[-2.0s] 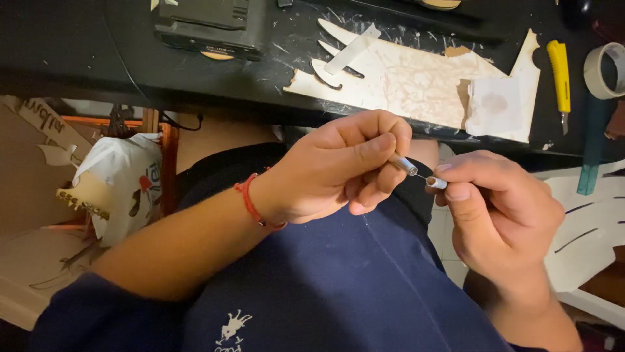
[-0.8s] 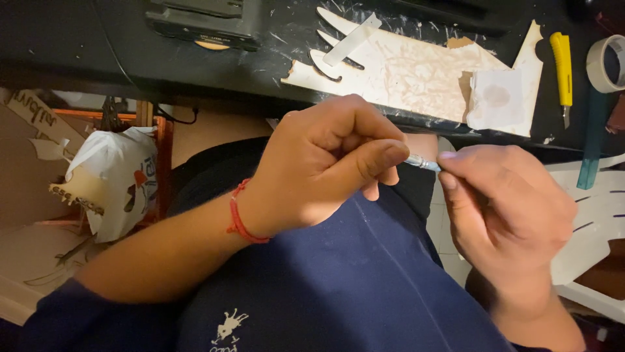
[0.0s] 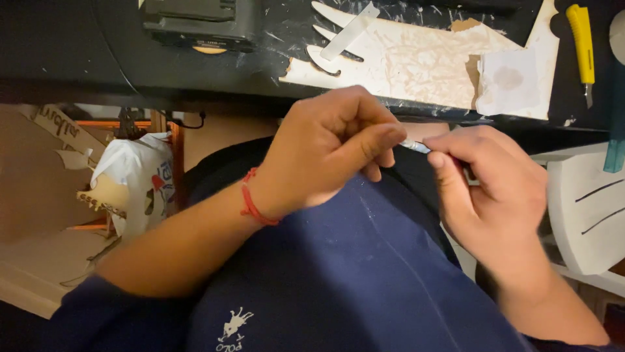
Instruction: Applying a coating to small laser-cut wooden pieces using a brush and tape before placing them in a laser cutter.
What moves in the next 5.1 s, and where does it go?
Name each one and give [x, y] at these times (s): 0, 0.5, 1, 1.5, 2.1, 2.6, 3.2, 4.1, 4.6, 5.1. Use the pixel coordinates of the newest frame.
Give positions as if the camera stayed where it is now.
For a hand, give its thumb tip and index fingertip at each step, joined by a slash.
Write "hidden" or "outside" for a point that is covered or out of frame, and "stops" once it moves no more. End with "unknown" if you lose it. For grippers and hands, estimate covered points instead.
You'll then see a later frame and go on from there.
black paintbrush handle: [427, 151] [426, 137] [378, 191] [363, 202] [374, 215] [390, 175] [374, 158] [347, 106] [347, 33] [380, 41]
brush head with metal ferrule and yellow bristles: [404, 143] [415, 96] [431, 101] [417, 118] [410, 145] [427, 130] [432, 131] [397, 100] [435, 51] [449, 66]
strip of masking tape: [350, 31] [350, 31] [350, 31] [350, 31] [350, 31] [350, 31] [350, 31] [350, 31] [350, 31] [385, 52]
left hand: [400, 130]/[392, 139] [436, 98]/[419, 110] [465, 119]/[405, 136] [434, 137]/[380, 135] [401, 184]/[390, 164] [384, 185]/[403, 186] [371, 165]/[358, 186] [342, 120]/[336, 107] [336, 38]/[333, 49] [366, 50]/[360, 57]
right hand: [436, 147]/[429, 152] [436, 134]/[449, 109] [405, 149]/[404, 133] [469, 125]/[446, 79] [406, 103]/[414, 119] [448, 83]/[450, 103] [436, 122]/[447, 113] [398, 98]/[405, 99] [440, 57]/[451, 53] [456, 71]/[463, 66]

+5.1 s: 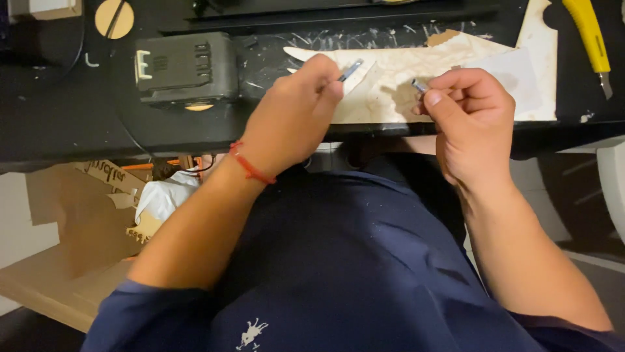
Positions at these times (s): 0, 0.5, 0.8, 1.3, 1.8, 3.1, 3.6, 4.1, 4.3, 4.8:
black paintbrush handle: [344, 76] [353, 85] [364, 115] [328, 94] [340, 113] [359, 164] [344, 110] [353, 72] [357, 64] [347, 69]
brush head with metal ferrule and yellow bristles: [421, 87] [420, 91] [435, 80] [437, 83] [387, 65] [372, 69] [392, 60] [396, 79] [396, 82] [405, 73]
strip of masking tape: [358, 80] [369, 105] [366, 102] [375, 82] [381, 101] [365, 85] stops
left hand: [331, 88]/[327, 93] [349, 91]/[350, 102] [370, 150]/[356, 130] [360, 102]/[351, 98] [377, 138]/[362, 115] [343, 147]/[371, 130] [336, 107]/[339, 106] [355, 77]/[356, 73] [356, 72]/[352, 68] [337, 81]/[352, 67]
right hand: [428, 91]/[435, 85] [427, 94]/[436, 90] [440, 86]/[448, 85] [440, 89]/[446, 90] [393, 66]/[400, 63] [377, 68]/[386, 64] [397, 61]/[408, 60] [401, 77]/[413, 80] [400, 79]/[411, 84] [412, 73]/[418, 70]

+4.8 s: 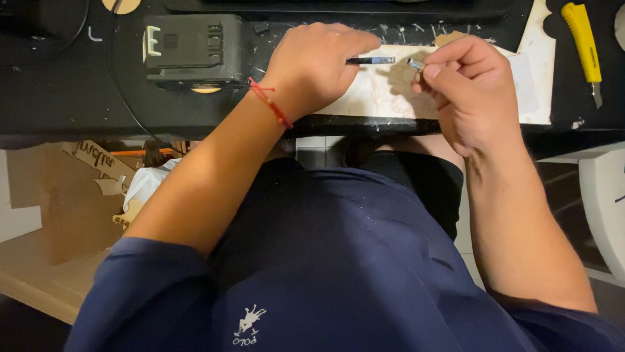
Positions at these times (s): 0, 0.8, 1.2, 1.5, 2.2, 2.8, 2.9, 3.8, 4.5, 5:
black paintbrush handle: [359, 61] [342, 95] [337, 92] [331, 100] [323, 102] [326, 105] [327, 106] [339, 105] stops
brush head with metal ferrule and yellow bristles: [418, 66] [422, 69] [402, 91] [382, 79] [377, 94] [380, 100] [378, 101] [381, 105] [386, 107] [385, 109]
left hand: [348, 72]/[364, 59] [330, 104]/[346, 90] [329, 106]/[321, 100] [322, 107]/[318, 101] [311, 110]/[306, 103] [314, 109]/[304, 112] [316, 114]/[304, 112] [322, 112]/[313, 111] [326, 112]/[316, 112] [325, 113]/[318, 113]
right hand: [424, 67]/[431, 64] [428, 69]/[435, 68] [407, 93]/[421, 84] [388, 81]/[405, 71] [379, 94]/[394, 88] [378, 96]/[389, 96] [377, 99]/[388, 100] [385, 98]/[388, 103] [380, 106]/[393, 104] [381, 111]/[393, 112]

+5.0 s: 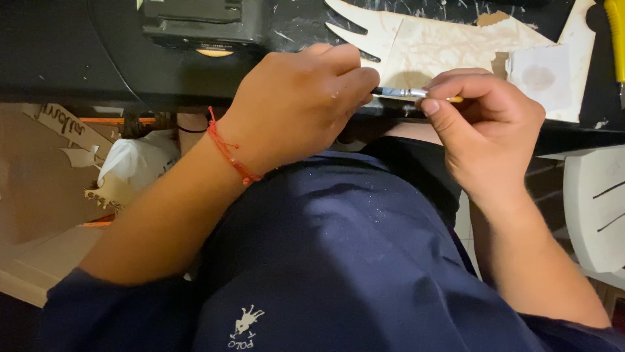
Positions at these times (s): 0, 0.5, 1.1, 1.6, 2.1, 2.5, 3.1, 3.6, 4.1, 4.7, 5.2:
black paintbrush handle: [380, 91] [378, 91] [381, 93] [381, 92] [384, 93] [423, 122] [437, 128] [423, 123] [428, 135] [428, 145] [428, 147]
brush head with metal ferrule and yellow bristles: [427, 94] [425, 95] [427, 97] [429, 98] [435, 98] [492, 123] [497, 135] [508, 116] [533, 140] [527, 150] [544, 154]
left hand: [361, 93]/[352, 92] [353, 94]/[348, 96] [362, 94]/[351, 95] [361, 95]/[354, 94] [370, 97]/[357, 94] [388, 113]/[392, 108] [395, 120]/[402, 113] [374, 120]/[383, 122] [402, 132]/[403, 123] [415, 126]/[406, 132] [413, 126]/[406, 129]
right hand: [421, 96]/[436, 98] [421, 96]/[434, 99] [421, 98]/[435, 98] [423, 99]/[437, 101] [434, 96]/[444, 95] [490, 126]/[496, 117] [494, 142]/[512, 131] [549, 147]/[519, 123] [526, 150]/[593, 129] [514, 161]/[578, 147] [543, 164]/[564, 141]

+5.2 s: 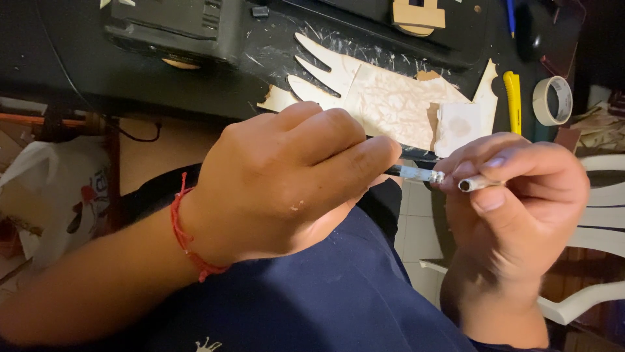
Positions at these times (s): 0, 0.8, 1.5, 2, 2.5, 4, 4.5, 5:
black paintbrush handle: [399, 171] [398, 170] [397, 178] [395, 174] [396, 172] [380, 149] [355, 111] [338, 111]
brush head with metal ferrule and yellow bristles: [478, 183] [471, 181] [488, 189] [456, 178] [450, 176] [418, 152] [372, 119] [355, 116]
left hand: [387, 152]/[382, 155] [382, 162]/[376, 153] [360, 168]/[345, 183] [373, 169]/[343, 181] [377, 168]/[342, 181] [361, 151]/[367, 137] [340, 105]/[337, 107] [330, 107]/[322, 109]
right hand: [478, 191]/[490, 174] [460, 187]/[498, 186] [472, 192]/[502, 181] [455, 172]/[476, 183] [446, 171]/[469, 182] [426, 150]/[423, 158] [379, 121]/[377, 124] [361, 120]/[359, 122]

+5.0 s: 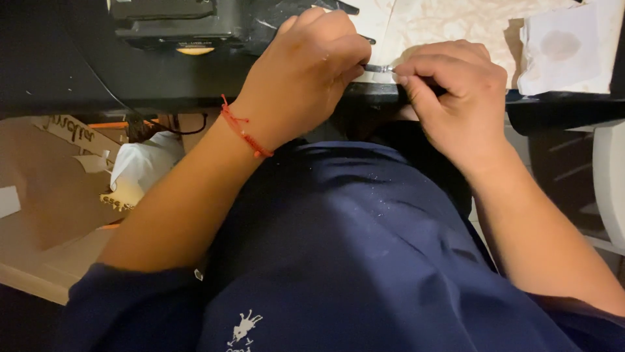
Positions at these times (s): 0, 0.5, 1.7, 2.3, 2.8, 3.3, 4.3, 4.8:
brush head with metal ferrule and yellow bristles: [394, 68] [391, 77] [386, 77] [388, 82] [389, 82] [389, 82] [386, 80] [385, 75]
left hand: [359, 65]/[349, 69] [354, 66]/[351, 72] [360, 83]/[353, 78] [379, 72]/[374, 76] [377, 65]/[374, 71] [382, 73]/[372, 76] [362, 52]/[400, 31] [353, 72]/[369, 61]

